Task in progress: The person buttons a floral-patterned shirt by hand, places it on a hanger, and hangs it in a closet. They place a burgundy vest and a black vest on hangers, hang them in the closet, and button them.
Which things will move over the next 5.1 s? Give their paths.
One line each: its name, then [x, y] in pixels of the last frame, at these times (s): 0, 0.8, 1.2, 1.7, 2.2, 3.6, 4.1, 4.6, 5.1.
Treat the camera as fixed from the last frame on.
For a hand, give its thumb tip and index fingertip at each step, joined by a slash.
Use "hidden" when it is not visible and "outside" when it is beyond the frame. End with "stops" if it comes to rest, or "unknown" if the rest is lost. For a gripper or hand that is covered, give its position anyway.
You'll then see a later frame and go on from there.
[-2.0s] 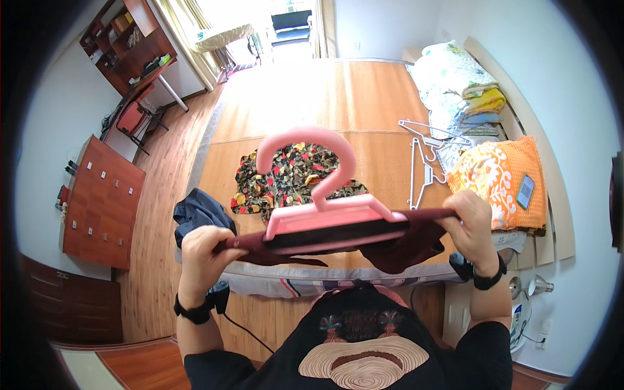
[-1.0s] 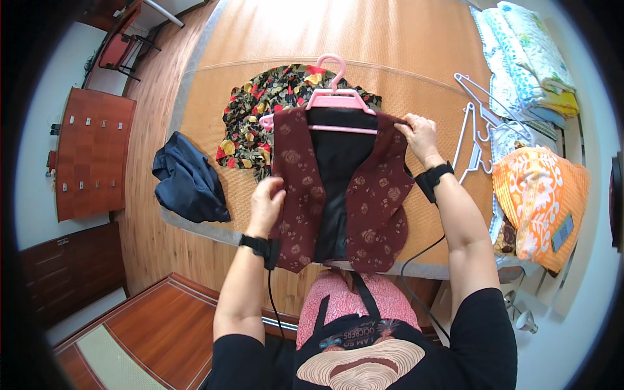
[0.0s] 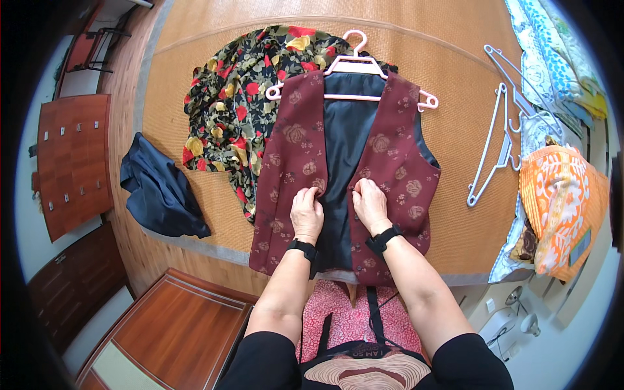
left hand: [316, 201]/[315, 189] [339, 203]/[339, 189] [340, 196]/[340, 189] [340, 192]/[340, 188] [340, 191]/[339, 189] [345, 223]/[337, 205] [340, 216]/[337, 213] stops
right hand: [355, 192]/[358, 188] [349, 193]/[351, 191] [351, 193]/[353, 191] [350, 191]/[351, 189] [346, 189]/[349, 189] [351, 213]/[349, 208] [345, 217]/[347, 215] [349, 218]/[349, 215] [346, 214]/[350, 213]

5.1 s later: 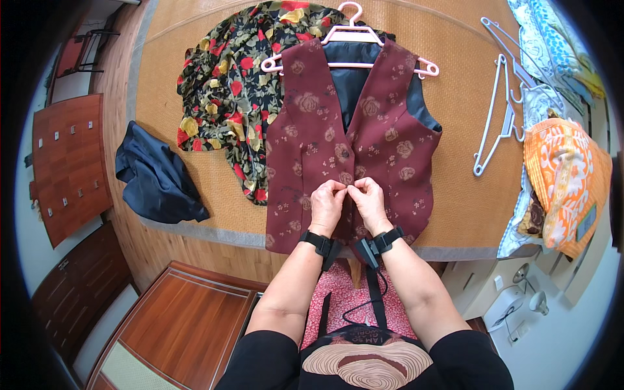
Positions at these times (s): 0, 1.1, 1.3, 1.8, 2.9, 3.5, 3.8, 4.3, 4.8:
left hand: [344, 189]/[340, 187] [344, 188]/[342, 188] [344, 186]/[343, 186] [351, 223]/[340, 209] [334, 228]/[339, 215] [338, 216]/[337, 212] [339, 214]/[338, 209] [338, 211]/[337, 207] [341, 207]/[338, 208]
right hand: [349, 187]/[353, 186] [351, 189]/[354, 181] [350, 190]/[356, 180] [360, 205]/[360, 202] [349, 217]/[350, 215] [348, 217]/[350, 213] [349, 216]/[350, 211] [344, 209]/[347, 208] [347, 210]/[353, 207]

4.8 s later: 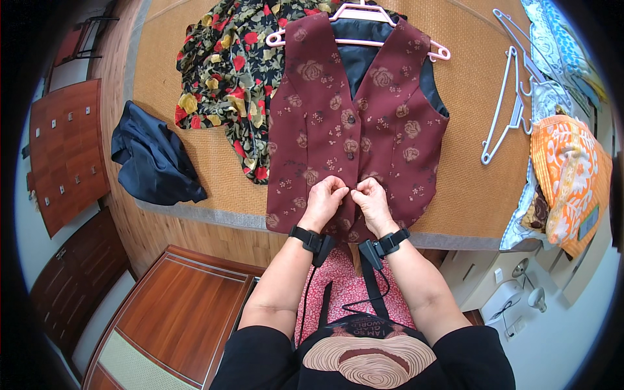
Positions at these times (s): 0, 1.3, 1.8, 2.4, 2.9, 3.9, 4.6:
left hand: [345, 189]/[343, 189] [336, 217]/[335, 211] [335, 221]/[334, 216] [339, 222]/[338, 215] [339, 219]/[339, 211] [339, 213]/[336, 205] [338, 209]/[336, 205]
right hand: [352, 192]/[358, 189] [349, 216]/[349, 210] [346, 220]/[349, 217] [346, 220]/[349, 217] [346, 215]/[349, 212] unknown

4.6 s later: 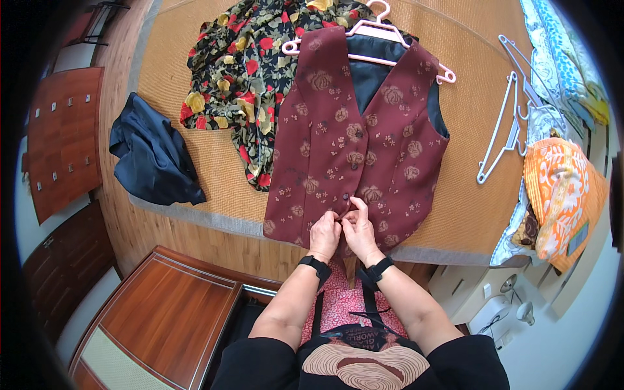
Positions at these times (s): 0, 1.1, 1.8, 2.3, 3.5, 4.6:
burgundy floral vest: [356, 136] [360, 140] [357, 138] [356, 144] [272, 334] outside
pink plastic hanger: [376, 32] [376, 32] [375, 37] [381, 32] hidden outside
left hand: [336, 221]/[335, 216] [354, 228]/[349, 221] [354, 228]/[350, 220] [348, 234]/[338, 222] [305, 293]/[286, 292] outside
right hand: [345, 220]/[353, 201] [447, 101]/[447, 83] [435, 92]/[440, 77] [447, 84]/[448, 90] unknown

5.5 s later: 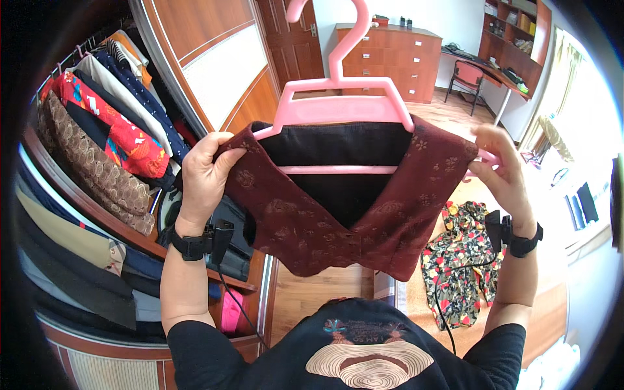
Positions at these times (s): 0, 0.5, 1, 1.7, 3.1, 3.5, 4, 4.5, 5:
burgundy floral vest: [346, 229] [338, 231] [304, 270] [222, 217] [101, 148] [92, 152] [79, 156] stops
pink plastic hanger: [337, 105] [338, 99] [335, 119] [180, 94] hidden hidden hidden hidden hidden
left hand: [241, 147]/[236, 143] [230, 147]/[223, 139] [226, 173]/[219, 166] [131, 165]/[124, 159] [133, 193]/[119, 186] [140, 191]/[113, 185] [131, 196]/[107, 198] [132, 198]/[118, 191] [138, 204]/[123, 196]
right hand: [470, 165]/[472, 132] [453, 144]/[459, 130] [473, 161]/[464, 161] [347, 81]/[342, 82] [67, 72]/[75, 66] [56, 79]/[60, 73] unknown

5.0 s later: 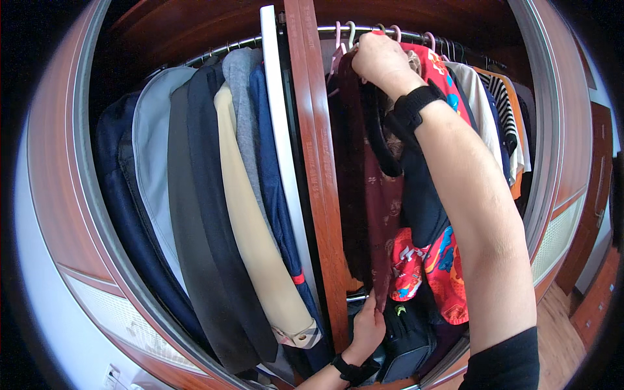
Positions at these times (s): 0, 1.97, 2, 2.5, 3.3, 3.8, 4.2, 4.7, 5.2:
burgundy floral vest: [371, 180] [343, 190] [343, 188] [353, 197] [356, 203] [346, 225] [346, 225] hidden hidden
pink plastic hanger: [337, 58] [393, 69] [393, 69] [393, 69] hidden hidden hidden hidden hidden
left hand: [379, 309]/[375, 284] [351, 325]/[349, 311] [349, 326]/[347, 312] [365, 316]/[365, 305] [393, 327]/[381, 303] [403, 384]/[411, 379] outside outside unknown
right hand: [362, 57]/[362, 56] [371, 208]/[364, 192] [373, 212]/[368, 197] [392, 204]/[389, 188] [392, 317]/[388, 303] outside unknown

